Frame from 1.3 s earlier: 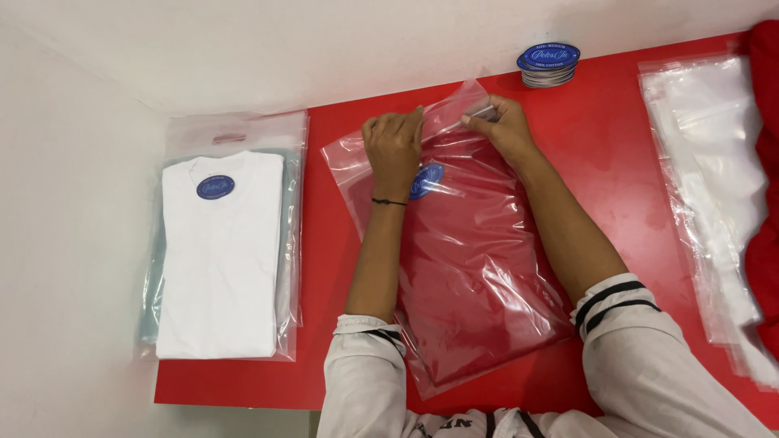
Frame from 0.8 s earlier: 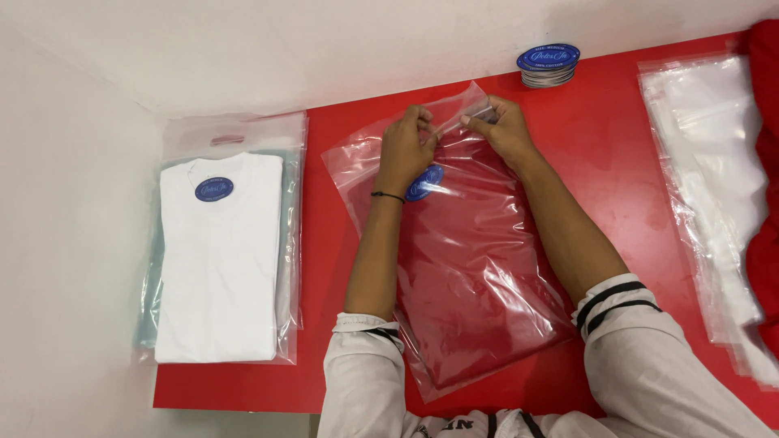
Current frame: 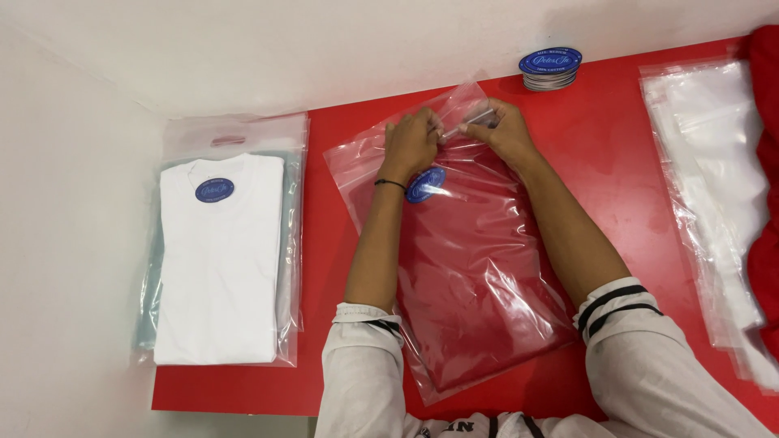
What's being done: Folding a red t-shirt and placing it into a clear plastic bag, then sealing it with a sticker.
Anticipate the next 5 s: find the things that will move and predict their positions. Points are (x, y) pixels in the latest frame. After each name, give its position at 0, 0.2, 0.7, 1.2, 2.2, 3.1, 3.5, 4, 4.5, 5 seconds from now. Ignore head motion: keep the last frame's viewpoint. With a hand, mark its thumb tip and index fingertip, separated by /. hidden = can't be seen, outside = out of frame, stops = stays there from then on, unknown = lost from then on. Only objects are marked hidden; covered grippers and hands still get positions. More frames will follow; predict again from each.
red t-shirt in clear plastic bag: (455, 248) (455, 248) (455, 246) (455, 248) (455, 247) (453, 249) (454, 248) (455, 241) (463, 241) (456, 222)
left hand: (443, 134)/(441, 130) (443, 133)/(441, 121) (453, 138)/(437, 92) (448, 144)/(444, 135) (444, 137)/(442, 135) (437, 139)/(432, 133) (427, 149)/(421, 136) (414, 137)/(396, 99) (411, 172)/(390, 151) (396, 163)/(373, 145)
right hand: (458, 128)/(465, 115) (458, 131)/(466, 116) (460, 131)/(470, 115) (456, 130)/(467, 113) (456, 133)/(469, 110) (476, 112)/(481, 108) (479, 106)/(480, 107) (486, 101)/(485, 99) (457, 147)/(454, 130) (450, 249)/(458, 190)

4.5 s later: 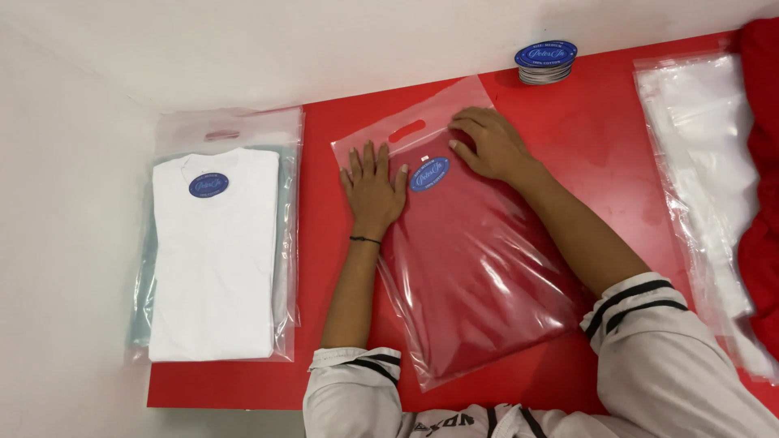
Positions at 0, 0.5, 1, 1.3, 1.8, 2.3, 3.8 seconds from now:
red t-shirt in clear plastic bag: (460, 238) (453, 220) (456, 213) (437, 232) (436, 232) (453, 217) (241, 216)
left hand: (407, 169)/(386, 148) (392, 160)/(369, 143) (386, 169)/(377, 153) (374, 205)/(347, 186) (378, 221)/(344, 236) (376, 217)/(345, 239) (161, 231)/(128, 276)
right hand: (454, 144)/(451, 127) (447, 247)/(455, 188) (446, 247)/(466, 190) (472, 211)/(485, 181) (534, 179)/(564, 154) (580, 129)/(580, 130) (314, 109)/(317, 123)

